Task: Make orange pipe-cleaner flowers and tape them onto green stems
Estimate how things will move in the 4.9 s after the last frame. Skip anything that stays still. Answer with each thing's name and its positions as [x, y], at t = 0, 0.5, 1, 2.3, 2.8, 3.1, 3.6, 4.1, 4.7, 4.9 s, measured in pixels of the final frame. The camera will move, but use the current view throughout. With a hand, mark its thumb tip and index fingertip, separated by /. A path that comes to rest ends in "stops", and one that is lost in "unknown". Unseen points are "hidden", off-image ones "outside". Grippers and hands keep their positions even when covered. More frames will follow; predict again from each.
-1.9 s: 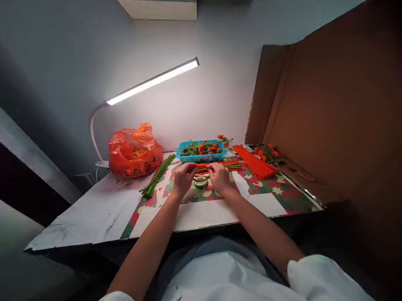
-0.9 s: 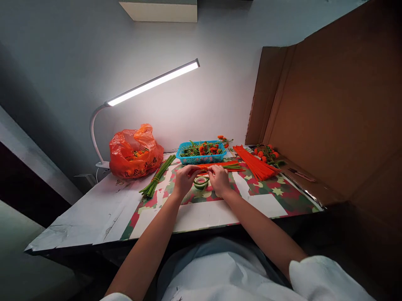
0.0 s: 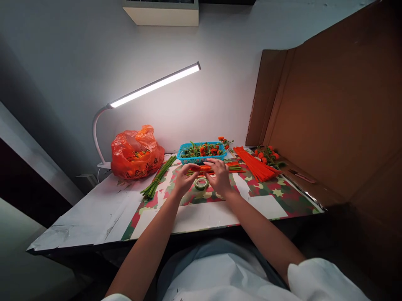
orange pipe-cleaner flower with green stem: [203, 167] [202, 169] [202, 170] [199, 169] [196, 169] [194, 170] [198, 171] stops
left hand: [198, 171]/[199, 169] [200, 170]/[200, 171] [201, 173]/[201, 174] [193, 164]/[191, 165] [191, 164]/[190, 160] [190, 164]/[189, 161] [196, 167]/[197, 161] [197, 167]/[198, 161] [193, 166]/[194, 164] [194, 167]/[193, 165]
right hand: [206, 171]/[203, 165] [205, 170]/[201, 170] [204, 172]/[201, 173] [204, 172]/[201, 172] [200, 179]/[198, 177] [200, 178]/[197, 179] stops

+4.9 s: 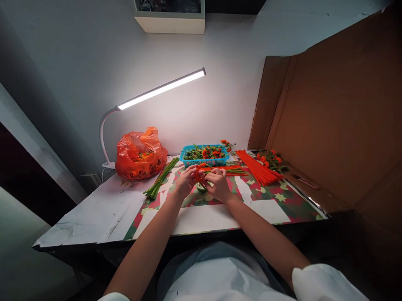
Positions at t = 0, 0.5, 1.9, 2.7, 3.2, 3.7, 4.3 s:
orange pipe-cleaner flower with green stem: [200, 174] [202, 174] [201, 171] [195, 166] [198, 169] [201, 169] [201, 174]
left hand: [197, 168]/[196, 166] [199, 166]/[201, 165] [193, 165]/[188, 172] [180, 161]/[178, 169] [187, 164]/[185, 168] [203, 173]/[201, 167] [206, 177]/[203, 176]
right hand: [203, 181]/[201, 183] [203, 179]/[201, 181] [215, 168]/[215, 172] [229, 163]/[227, 166] [215, 165]/[214, 165] [206, 172]/[206, 179] [203, 175]/[209, 182]

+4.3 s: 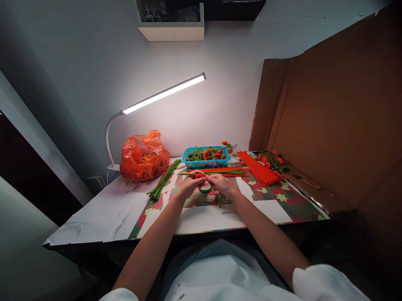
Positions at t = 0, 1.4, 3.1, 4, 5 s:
left hand: [207, 178]/[205, 177] [196, 166]/[201, 174] [201, 167]/[198, 177] [200, 168]/[199, 175] [203, 171]/[200, 177]
right hand: [204, 176]/[210, 183] [199, 173]/[206, 178] [203, 170]/[204, 177] [207, 169]/[212, 177] [204, 171]/[204, 179]

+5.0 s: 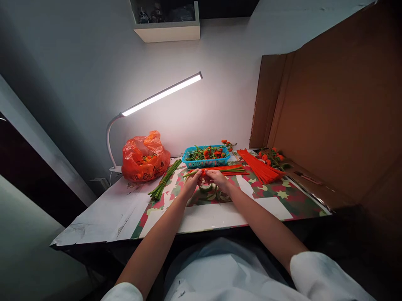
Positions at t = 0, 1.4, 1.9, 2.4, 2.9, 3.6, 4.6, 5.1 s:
left hand: [203, 170]/[200, 176] [198, 167]/[199, 172] [202, 170]/[203, 170] [202, 170]/[202, 172] [201, 169]/[201, 170] [199, 168]/[199, 167] stops
right hand: [204, 170]/[204, 178] [205, 169]/[206, 176] [205, 169]/[206, 174] [203, 171]/[206, 175] [208, 167]/[205, 165] [206, 169]/[206, 166] stops

